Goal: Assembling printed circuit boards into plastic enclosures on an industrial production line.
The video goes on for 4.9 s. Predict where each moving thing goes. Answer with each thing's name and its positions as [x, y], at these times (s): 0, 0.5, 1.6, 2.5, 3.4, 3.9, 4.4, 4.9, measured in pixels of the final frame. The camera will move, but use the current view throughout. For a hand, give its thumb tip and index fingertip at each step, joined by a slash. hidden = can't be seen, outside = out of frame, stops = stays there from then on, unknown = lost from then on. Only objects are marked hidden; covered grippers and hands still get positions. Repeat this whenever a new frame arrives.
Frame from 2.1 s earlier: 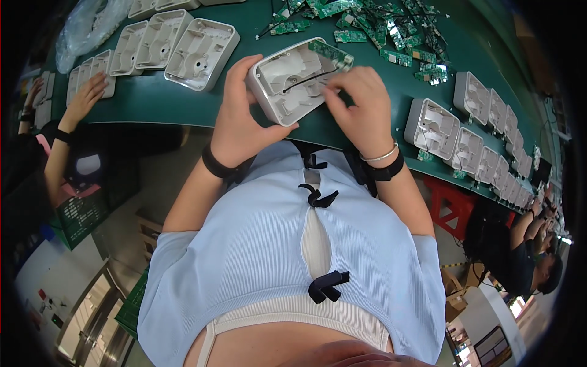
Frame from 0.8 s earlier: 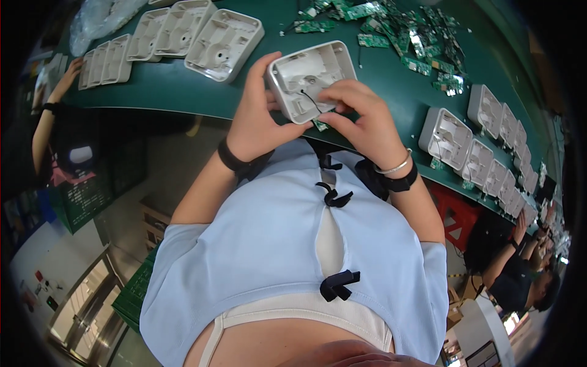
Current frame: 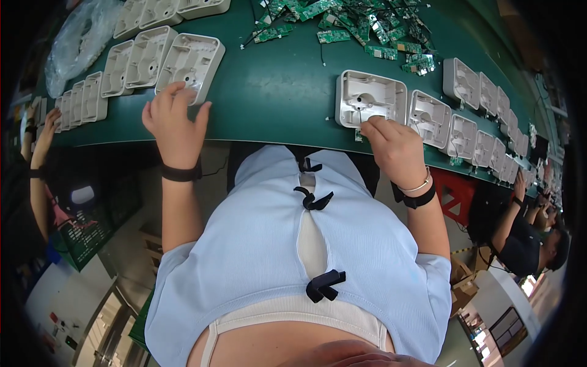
white plastic enclosure: [190, 67] [259, 84] [259, 86] [256, 92] [255, 89] [254, 89] [260, 89] [301, 87]
green circuit board with wire: hidden hidden [325, 37] [289, 57] [276, 103] [269, 128] [274, 132] [291, 125]
left hand: [204, 105]/[190, 90] [255, 129]/[251, 125] [263, 129]/[220, 80] [274, 132]/[231, 74] [259, 135]/[222, 78] [258, 132]/[221, 78] [243, 133]/[218, 83] [168, 84]/[158, 78]
right hand: [370, 136]/[365, 127] [391, 50]/[384, 30] [351, 37]/[337, 27] [272, 98]/[273, 91] [291, 124]/[279, 119] [279, 127]/[273, 114] [288, 128]/[278, 122] [302, 124]/[301, 116]

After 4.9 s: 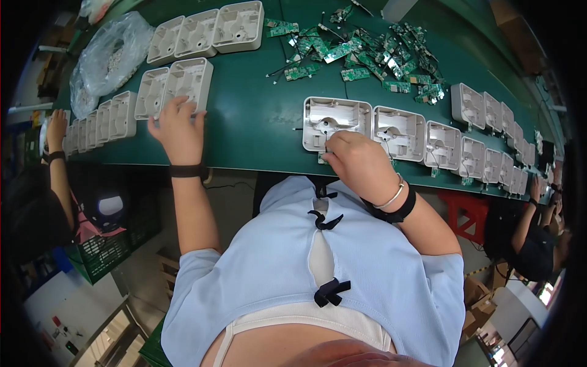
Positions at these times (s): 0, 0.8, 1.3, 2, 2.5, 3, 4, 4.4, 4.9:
white plastic enclosure: [187, 86] [258, 121] [258, 117] [256, 119] [255, 119] [257, 119] [244, 137] [242, 138] [238, 138]
green circuit board with wire: hidden [361, 29] [311, 94] [281, 94] [280, 93] [293, 89] [265, 166] [254, 169] [254, 174]
left hand: [202, 114]/[192, 107] [266, 162]/[246, 138] [274, 156]/[225, 116] [277, 155]/[228, 115] [271, 161]/[228, 114] [266, 160]/[227, 111] [258, 166]/[214, 127] [253, 168]/[212, 126] [249, 172]/[213, 126]
right hand: [331, 157]/[331, 150] [382, 42]/[372, 42] [286, 116]/[283, 112] [272, 132]/[272, 129] [277, 132]/[270, 126] [303, 109]/[288, 93] [277, 165]/[267, 159] [266, 171]/[265, 165] [259, 167]/[258, 161]

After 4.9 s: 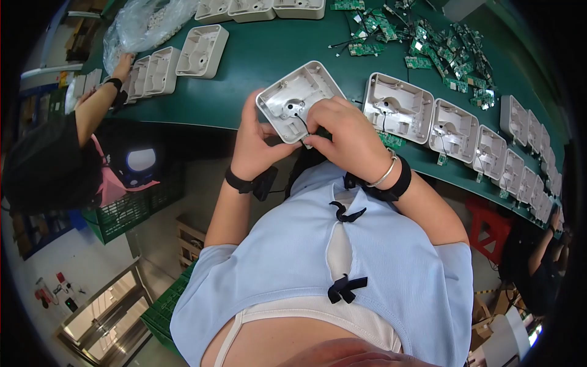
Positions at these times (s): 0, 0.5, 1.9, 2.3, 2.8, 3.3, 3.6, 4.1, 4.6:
white plastic enclosure: [300, 101] [322, 97] [325, 93] stops
white plastic enclosure: [202, 51] [202, 51] [245, 69] [290, 52] [302, 55] [293, 58] [275, 53] [251, 72] [218, 105]
green circuit board with wire: [308, 144] [307, 143] [324, 137] stops
green circuit board with wire: hidden hidden [374, 33] [402, 48] [391, 112] [344, 70] [326, 75] [288, 103] [243, 138]
left hand: [297, 143]/[264, 89] [238, 97]/[211, 64] [259, 101]/[209, 76] [302, 101]/[239, 46] [311, 109]/[251, 44] [303, 108]/[248, 44] [290, 104]/[228, 46] [269, 121]/[201, 73] [235, 147]/[185, 106]
right hand: [312, 138]/[312, 132] [311, 139]/[314, 135] [385, 36]/[370, 31] [330, 72]/[328, 60] [323, 92]/[316, 82] [329, 84]/[325, 57] [336, 87]/[325, 66] [298, 115]/[289, 105] [247, 130]/[242, 126]

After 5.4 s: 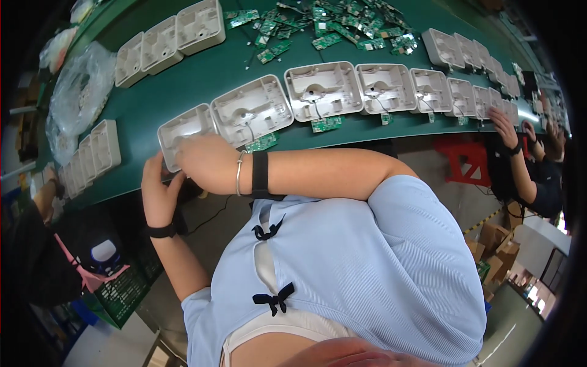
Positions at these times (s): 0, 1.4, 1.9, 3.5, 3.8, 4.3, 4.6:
white plastic enclosure: [385, 88] [385, 88] [443, 100] [496, 102] stops
white plastic enclosure: [323, 90] [323, 90] [391, 102] [480, 99] [485, 99] stops
white plastic enclosure: [252, 112] [252, 112] [333, 107] [459, 93] [466, 92] stops
white plastic enclosure: [188, 136] [230, 112] [304, 92] [424, 79] [439, 80] stops
white enclosure with circuit board: [431, 91] [431, 91] [473, 103] [507, 110] stops
white enclosure with circuit board: [461, 97] [491, 115] [499, 110] [521, 110] stops
green circuit board with wire: [386, 118] [386, 118] [435, 127] hidden hidden hidden hidden
green circuit board with wire: [327, 124] [327, 124] [387, 132] hidden hidden hidden hidden
green circuit board with wire: [261, 143] [261, 143] [334, 140] hidden hidden hidden hidden
green circuit board with wire: hidden [257, 149] [331, 132] hidden hidden [441, 106] [441, 106]
left hand: [175, 175]/[162, 149] [258, 126]/[249, 131] [328, 118]/[320, 119] [450, 113]/[439, 104] [443, 108]/[446, 93] [215, 40]/[202, 37] [219, 43]/[209, 43]
right hand: [194, 171]/[191, 166] [480, 128]/[485, 124] [492, 114]/[491, 111] [491, 107]/[493, 106] [495, 113]/[499, 112] [382, 79]/[381, 70] [302, 54]/[299, 56]

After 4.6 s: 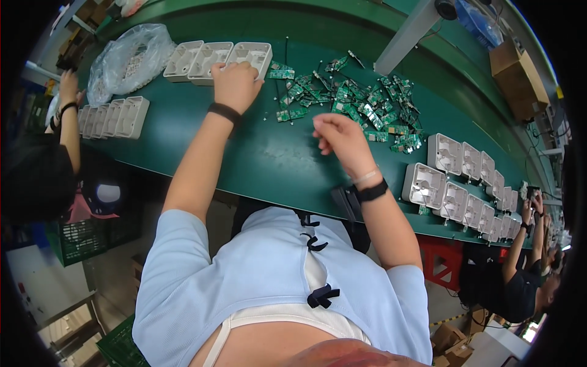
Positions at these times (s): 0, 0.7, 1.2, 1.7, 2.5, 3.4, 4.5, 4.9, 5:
white plastic enclosure: [249, 62] [261, 146] [284, 154] [279, 153] [296, 150] [295, 149] [282, 147] [302, 153] [324, 156]
green circuit board with wire: hidden hidden [351, 131] [408, 106] [340, 145] [331, 140] [287, 181] [302, 190] [320, 192]
left hand: [259, 84]/[251, 79] [252, 183]/[249, 180] [270, 192]/[270, 173] [266, 181]/[256, 128] [287, 183]/[274, 130] [287, 184]/[273, 127] [282, 184]/[264, 131] [244, 136]/[233, 95] [221, 96]/[198, 66]
right hand: [316, 125]/[314, 125] [308, 98]/[309, 103] [365, 141]/[360, 136] [388, 119]/[387, 109] [304, 163]/[302, 157] [334, 154]/[336, 142] [299, 181]/[297, 173] [314, 192]/[311, 186] [330, 198]/[327, 192]

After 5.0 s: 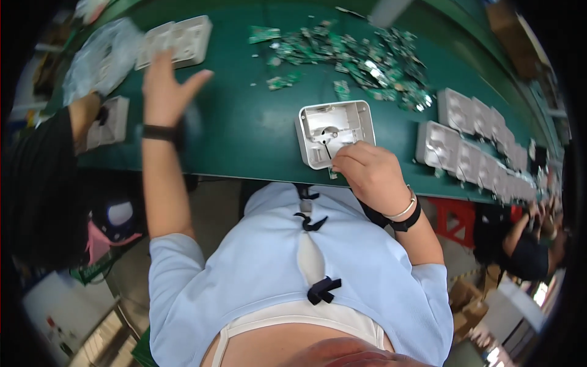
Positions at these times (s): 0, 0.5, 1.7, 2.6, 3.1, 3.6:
white plastic enclosure: [336, 133] [404, 141] [394, 143] stops
white plastic enclosure: [189, 41] [191, 37] [275, 141] [303, 115] stops
white plastic enclosure: [154, 45] [158, 44] [226, 109] stops
green circuit board with wire: [334, 172] [392, 168] [397, 169] stops
green circuit board with wire: hidden hidden [369, 57] [347, 108] [334, 105] [340, 111]
left hand: [207, 75]/[175, 49] [203, 57]/[173, 51] [267, 179]/[252, 148] [291, 150]/[274, 96] stops
right hand: [344, 171]/[339, 166] [396, 169]/[393, 165] [369, 62]/[358, 56] [307, 128]/[304, 121] [334, 121]/[335, 108] [340, 122]/[340, 107]

